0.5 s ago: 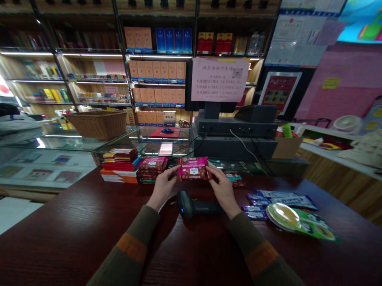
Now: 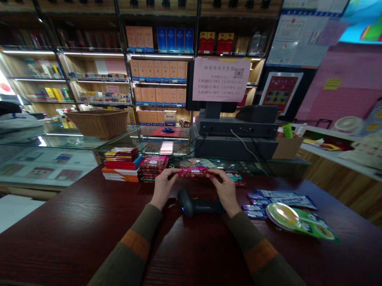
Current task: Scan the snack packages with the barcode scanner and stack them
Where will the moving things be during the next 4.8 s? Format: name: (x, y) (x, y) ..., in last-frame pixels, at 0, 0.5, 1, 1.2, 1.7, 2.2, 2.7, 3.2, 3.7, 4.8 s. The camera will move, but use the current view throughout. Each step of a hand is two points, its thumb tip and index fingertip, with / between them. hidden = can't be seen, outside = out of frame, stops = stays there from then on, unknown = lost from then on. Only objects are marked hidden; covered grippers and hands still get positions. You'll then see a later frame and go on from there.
pink and brown snack package: (193, 172) (194, 172) (196, 171) (195, 171) (190, 172) (189, 173) (180, 169) stops
left hand: (178, 174)/(181, 171) (180, 173)/(180, 172) (185, 180)/(183, 160) (184, 183)/(184, 158) (182, 182)/(181, 159) (181, 184)/(183, 162) (172, 179)/(172, 160) stops
right hand: (209, 175)/(208, 172) (209, 172)/(210, 176) (208, 170)/(209, 173) (207, 169)/(208, 171) (202, 169)/(202, 171) (202, 170)/(201, 169) (200, 179)/(198, 173) (200, 220)/(195, 195) (199, 211)/(195, 194) (201, 215)/(196, 198)

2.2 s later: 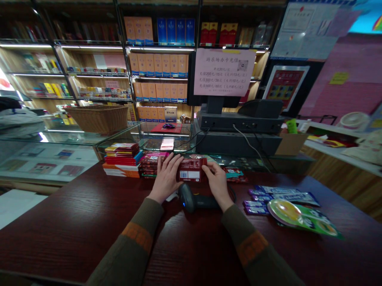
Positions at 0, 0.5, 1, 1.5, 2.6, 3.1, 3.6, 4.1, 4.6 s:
pink and brown snack package: (190, 169) (181, 165) (180, 166) (180, 167) (180, 166) (181, 166) (190, 168) (190, 167) (193, 168)
left hand: (182, 179)/(184, 158) (173, 175)/(173, 155) (173, 176)/(172, 156) (172, 177)/(173, 157) (172, 176)/(172, 157) (174, 176)/(173, 157) (180, 178)/(181, 159) stops
right hand: (203, 166)/(202, 165) (201, 174)/(199, 168) (201, 215)/(196, 190) (200, 207)/(196, 190) (202, 210)/(197, 194) (200, 197)/(198, 186) (202, 170)/(202, 165) (203, 169)/(202, 170) (206, 167)/(205, 169)

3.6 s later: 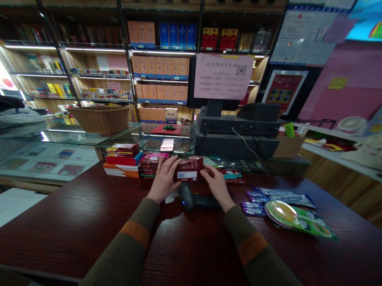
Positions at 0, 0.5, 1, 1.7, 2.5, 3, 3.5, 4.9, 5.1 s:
pink and brown snack package: (189, 169) (189, 168) (192, 169) (191, 166) (182, 165) (163, 156) (155, 154) stops
left hand: (179, 179)/(181, 160) (179, 178)/(180, 159) (181, 180)/(182, 158) (171, 166)/(170, 155) (169, 164)/(164, 155) (148, 154)/(146, 150) (143, 149)/(147, 149) (140, 155)/(147, 151) (140, 155)/(147, 150)

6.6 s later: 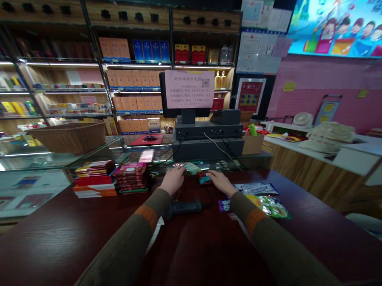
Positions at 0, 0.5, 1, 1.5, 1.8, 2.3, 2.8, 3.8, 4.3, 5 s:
teal and brown snack package: (207, 178) (209, 177) (210, 178) (210, 177) (205, 173) (188, 170) (171, 171) (169, 178) (170, 181) (168, 177)
left hand: (181, 177)/(186, 172) (196, 181)/(200, 176) (200, 183)/(202, 180) (206, 177)/(203, 175) (199, 180)/(201, 179) (177, 178)/(184, 175) (152, 186)/(161, 170) (156, 182)/(155, 183) (159, 180)/(155, 172) (160, 190)/(155, 165)
right hand: (209, 174)/(207, 172) (217, 175)/(216, 173) unknown

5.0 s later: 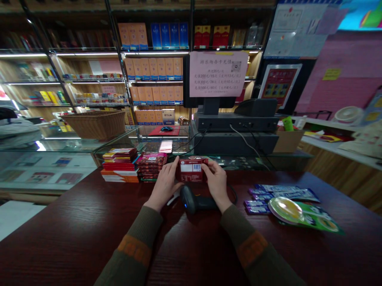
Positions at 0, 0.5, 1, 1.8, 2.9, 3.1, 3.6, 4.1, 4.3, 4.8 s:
teal and brown snack package: (192, 170) (188, 173) (187, 173) (187, 175) (183, 175) stops
black handheld barcode scanner: (196, 202) (196, 202) (196, 202) (196, 202) (196, 199) (197, 199) (202, 190) (204, 190) (204, 190) (199, 200)
left hand: (182, 182)/(178, 157) (180, 180)/(179, 160) (179, 181)/(181, 161) (178, 184)/(180, 164) (177, 183)/(177, 164) (176, 183)/(177, 164) stops
right hand: (203, 164)/(203, 166) (199, 166)/(199, 168) (198, 168)/(198, 168) (205, 171)/(203, 166) (202, 214)/(200, 198) (203, 212)/(199, 196) (209, 202)/(205, 188) (210, 202)/(206, 188) (210, 202)/(206, 188) (206, 212)/(201, 195)

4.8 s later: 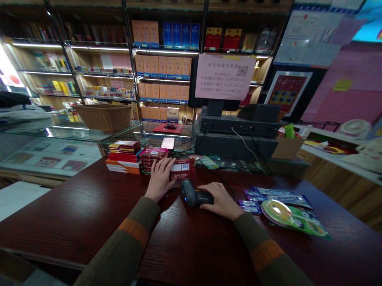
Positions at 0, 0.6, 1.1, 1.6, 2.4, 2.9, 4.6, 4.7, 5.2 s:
teal and brown snack package: (181, 170) (182, 169) (184, 170) (187, 172) (186, 165) (180, 158) (153, 149) stops
left hand: (173, 177)/(175, 159) (174, 177)/(175, 159) (177, 177)/(178, 159) (180, 177)/(182, 161) (176, 173)/(171, 155) (165, 163)/(159, 148) (137, 162)/(137, 148) stops
right hand: (201, 206)/(198, 191) (199, 207)/(197, 192) (205, 174)/(203, 169) (199, 172)/(198, 172) (201, 166)/(199, 168) (192, 159)/(189, 157) unknown

